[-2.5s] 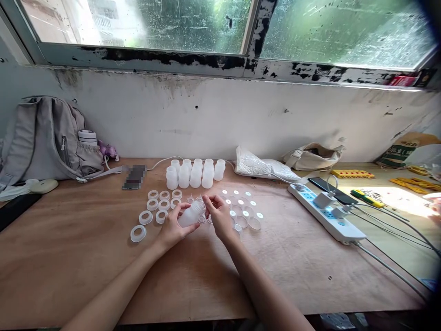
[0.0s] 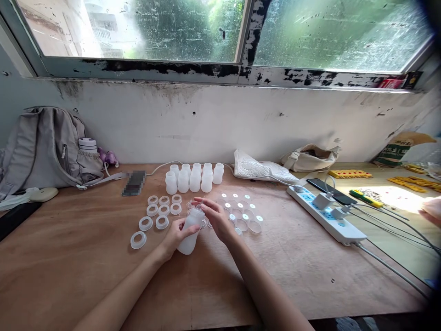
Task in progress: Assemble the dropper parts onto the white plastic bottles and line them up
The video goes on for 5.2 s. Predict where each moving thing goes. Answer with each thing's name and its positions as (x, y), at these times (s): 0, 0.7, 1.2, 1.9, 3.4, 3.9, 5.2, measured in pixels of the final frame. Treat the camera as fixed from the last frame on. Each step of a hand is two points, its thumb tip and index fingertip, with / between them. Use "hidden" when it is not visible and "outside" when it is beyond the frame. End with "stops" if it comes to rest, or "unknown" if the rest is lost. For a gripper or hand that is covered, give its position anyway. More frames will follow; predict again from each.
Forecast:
white plastic bottle: (189, 235) (188, 235) (191, 244) (181, 223) (188, 220) (185, 231) (193, 232)
white collar with clear dropper tip: (197, 214) (195, 211) (198, 219) (187, 212) (202, 212) (202, 228) (207, 227)
clear plastic cap: (238, 233) (238, 233) (238, 233) (238, 233) (211, 211) (210, 228) (213, 226)
left hand: (199, 225)/(200, 227) (197, 226)/(199, 223) (202, 246)/(203, 243) (192, 225)/(186, 206) (190, 230)/(192, 212) (187, 241)/(195, 222) (199, 242)/(199, 223)
right hand: (202, 205)/(196, 200) (198, 213)/(193, 203) (193, 217)/(193, 218) (219, 213)/(219, 213) (216, 206)/(214, 206) (209, 213)/(201, 223) (211, 212)/(202, 209)

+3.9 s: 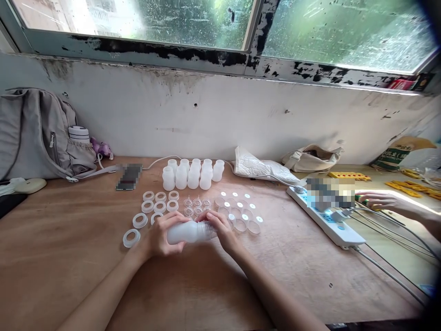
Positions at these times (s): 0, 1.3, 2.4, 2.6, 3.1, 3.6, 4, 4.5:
white plastic bottle: (182, 233) (190, 233) (151, 176) (155, 177) stops
white collar with clear dropper tip: (201, 231) (206, 230) (149, 165) (153, 166) stops
clear plastic cap: (209, 230) (213, 228) (149, 162) (153, 163) stops
white collar ring: (156, 219) (156, 219) (156, 219) (156, 219) (156, 219) (156, 219) (161, 218) (190, 218)
clear silicone dropper tip: (209, 222) (209, 222) (209, 222) (209, 222) (209, 222) (209, 222) (211, 221) (202, 217)
left hand: (183, 241)/(192, 222) (196, 243)/(196, 223) (157, 185)/(153, 176) (161, 187)/(157, 177) (159, 183)/(150, 171) (161, 222)/(162, 212) (166, 223)/(169, 213) (198, 225)/(196, 209)
right hand: (208, 213)/(199, 223) (210, 212)/(201, 208) (215, 205)/(208, 205) (215, 204)/(208, 206) (212, 206)/(206, 208) (210, 213)/(208, 209) (212, 224)/(212, 222) (209, 217)/(204, 207)

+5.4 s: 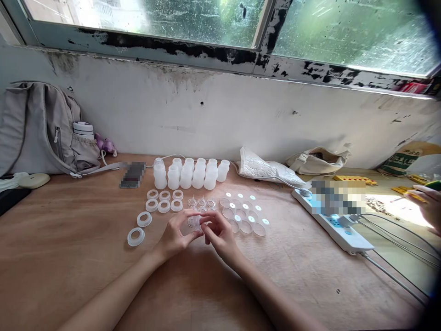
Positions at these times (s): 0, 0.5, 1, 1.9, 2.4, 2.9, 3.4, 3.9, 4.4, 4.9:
left hand: (202, 231)/(201, 215) (201, 232)/(199, 214) (195, 221)/(197, 219) (196, 221)/(197, 222) (197, 223)/(196, 221) (197, 225)/(194, 227) (197, 223)/(196, 224) (195, 221)/(196, 218) (195, 222)/(198, 218) (197, 224)/(192, 225)
right hand: (202, 224)/(202, 218) (205, 219)/(203, 214) (199, 223)/(197, 219) (200, 221)/(199, 219) (199, 222)/(197, 222) (197, 224)/(197, 227) (199, 221)/(197, 221) (200, 222)/(199, 219) (197, 222)/(195, 221) (198, 223)/(195, 223)

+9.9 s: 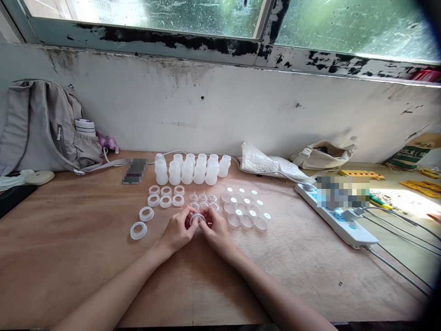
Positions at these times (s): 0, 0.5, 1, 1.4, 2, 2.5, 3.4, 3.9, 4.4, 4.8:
white collar ring: (198, 220) (197, 218) (195, 217) (197, 223) (201, 217) (199, 217) (203, 217) (207, 205) (198, 214) (197, 215)
clear silicone dropper tip: (198, 220) (197, 218) (195, 214) (200, 217) (205, 213) (203, 214) (207, 214) (213, 206) (203, 213) (203, 213)
white plastic bottle: (174, 173) (174, 173) (174, 173) (174, 173) (174, 173) (174, 171) (174, 223) (188, 211) (182, 220) (182, 221)
left hand: (196, 220)/(197, 217) (195, 219)/(197, 215) (195, 217)/(195, 211) (194, 219)/(194, 219) (178, 195)/(182, 186) (178, 171)/(175, 169) (179, 227)/(168, 207) (189, 220)/(192, 200) (184, 227)/(188, 211) (184, 227)/(188, 212)
right hand: (199, 218)/(199, 219) (200, 217)/(200, 217) (201, 217)/(199, 213) (207, 211)/(203, 209) (210, 208)/(211, 211) (208, 208)/(210, 213) (211, 208)/(213, 211) (219, 203)/(219, 204) (208, 210)/(208, 211) (208, 209)/(209, 212)

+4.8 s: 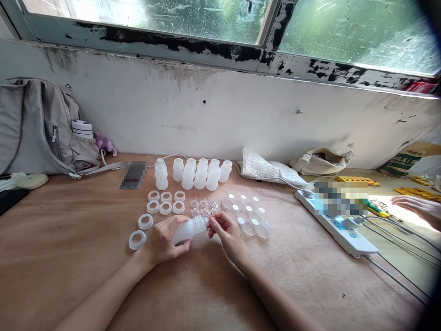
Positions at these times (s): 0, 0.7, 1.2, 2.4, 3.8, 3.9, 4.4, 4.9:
white collar ring: (200, 224) (201, 227) (201, 229) (200, 229) (195, 220) (193, 219) (192, 224) (192, 216)
clear silicone dropper tip: (206, 222) (207, 226) (207, 226) (206, 227) (198, 211) (197, 211) (196, 216) (196, 210)
white plastic bottle: (184, 232) (184, 235) (185, 236) (184, 235) (181, 250) (181, 249) (182, 250) (181, 230)
left hand: (186, 237)/(190, 221) (187, 241)/(191, 223) (188, 244)/(193, 225) (189, 242)/(192, 223) (190, 246)/(198, 242) (193, 248)/(196, 240) (196, 258)/(195, 250) (195, 240)/(191, 222)
right hand: (211, 218)/(211, 221) (211, 217)/(213, 229) (211, 216)/(220, 237) (208, 220)/(212, 227) (186, 214)/(186, 217) (184, 215)/(186, 217) (180, 220)/(183, 221) (237, 217)/(236, 214)

